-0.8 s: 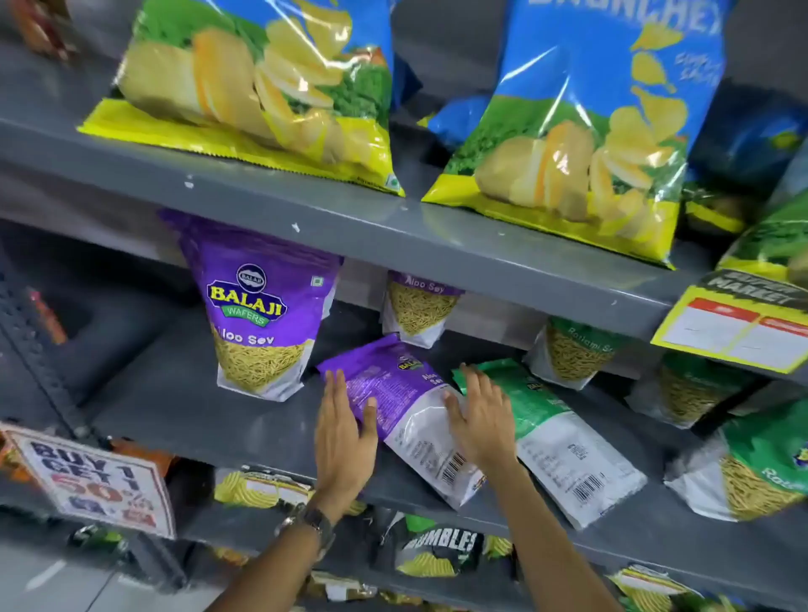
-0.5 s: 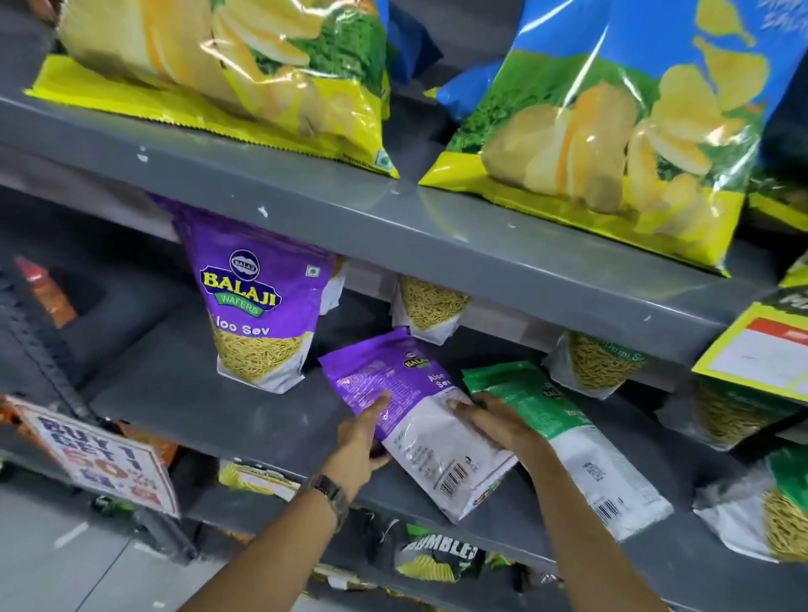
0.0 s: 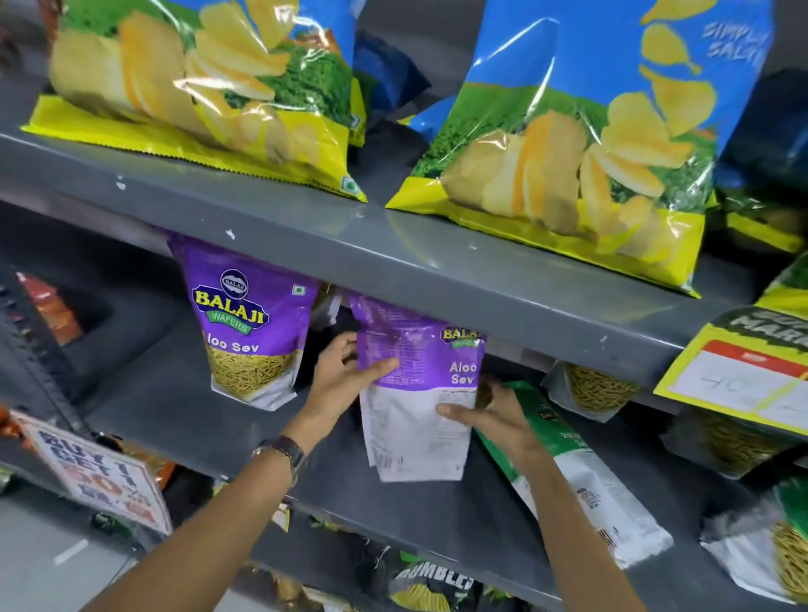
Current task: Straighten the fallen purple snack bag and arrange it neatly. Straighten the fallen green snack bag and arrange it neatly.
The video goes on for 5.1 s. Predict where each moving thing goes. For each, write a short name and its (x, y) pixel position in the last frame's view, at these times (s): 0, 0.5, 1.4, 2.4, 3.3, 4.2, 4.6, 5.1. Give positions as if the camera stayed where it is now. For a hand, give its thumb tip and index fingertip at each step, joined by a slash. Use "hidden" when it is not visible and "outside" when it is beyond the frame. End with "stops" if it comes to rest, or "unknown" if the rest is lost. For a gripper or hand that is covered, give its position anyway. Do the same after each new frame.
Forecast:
purple Balaji Aloo Sev bag: (418, 394) (429, 371) (417, 365) (412, 373) stops
green Balaji Ratlami Sev bag: (581, 473) (581, 473) (581, 473) (563, 466) (625, 444) (683, 462) (653, 462) (651, 457)
left hand: (395, 364)/(377, 342) (418, 413)/(386, 383) (393, 398)/(383, 351) (378, 433)/(359, 412) (601, 448)/(586, 407) (727, 557)/(629, 443) (651, 491)/(602, 424) (617, 469)/(594, 423)
right hand: (437, 413)/(450, 391) (467, 355)/(472, 333) (439, 389)/(469, 349) (526, 405)/(555, 393) (635, 482)/(656, 447) (770, 491)/(735, 480) (710, 460)/(747, 436) (694, 472)/(719, 448)

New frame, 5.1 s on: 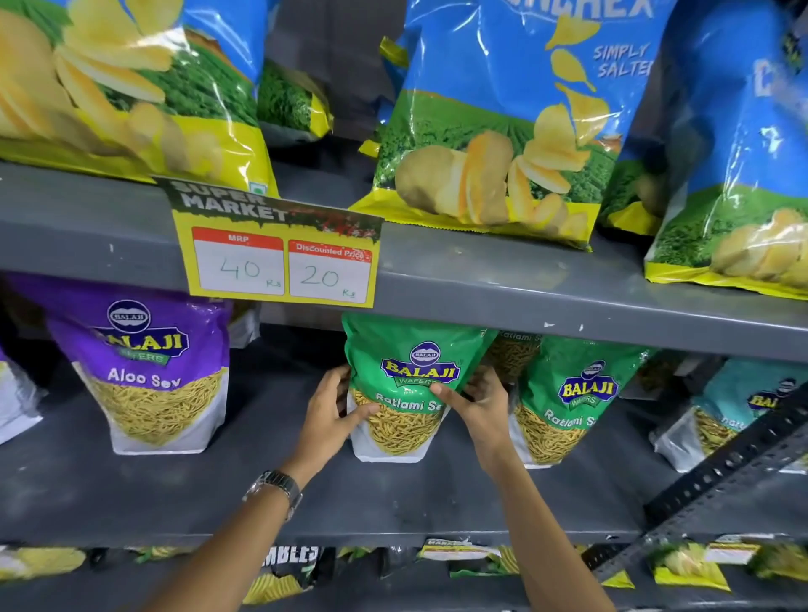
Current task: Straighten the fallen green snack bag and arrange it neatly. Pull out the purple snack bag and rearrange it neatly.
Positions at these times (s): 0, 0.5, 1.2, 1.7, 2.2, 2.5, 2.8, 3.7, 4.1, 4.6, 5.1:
purple Balaji Aloo Sev bag: (145, 368) (145, 368) (145, 368) (145, 368) (145, 368) (145, 368) (145, 368) (162, 359) (151, 373) (136, 396) (146, 393)
green Balaji Ratlami Sev bag: (407, 389) (404, 389) (404, 389) (404, 389) (408, 384) (427, 406) (439, 432) (413, 448) stops
green Balaji Ratlami Sev bag: (572, 397) (572, 397) (583, 433) (598, 444) (601, 454) (601, 454) (601, 454) (601, 454) (601, 454) (601, 454) hidden
left hand: (378, 408)/(360, 372) (495, 457)/(488, 421) (550, 420)/(543, 424) (543, 457)/(529, 432) (380, 396)/(366, 385) (383, 433)/(373, 420) (390, 461)/(378, 444) (106, 386)/(118, 377) (68, 411)/(89, 409) (30, 442)/(56, 430) outside
right hand: (433, 390)/(456, 364) (616, 404)/(634, 406) (640, 417)/(638, 411) (671, 455)/(693, 454) (457, 388)/(449, 381) (471, 424)/(464, 434) (486, 448)/(475, 462) (219, 385)/(209, 382) (211, 419)/(195, 428) (209, 450)/(224, 443) outside/(26, 354)

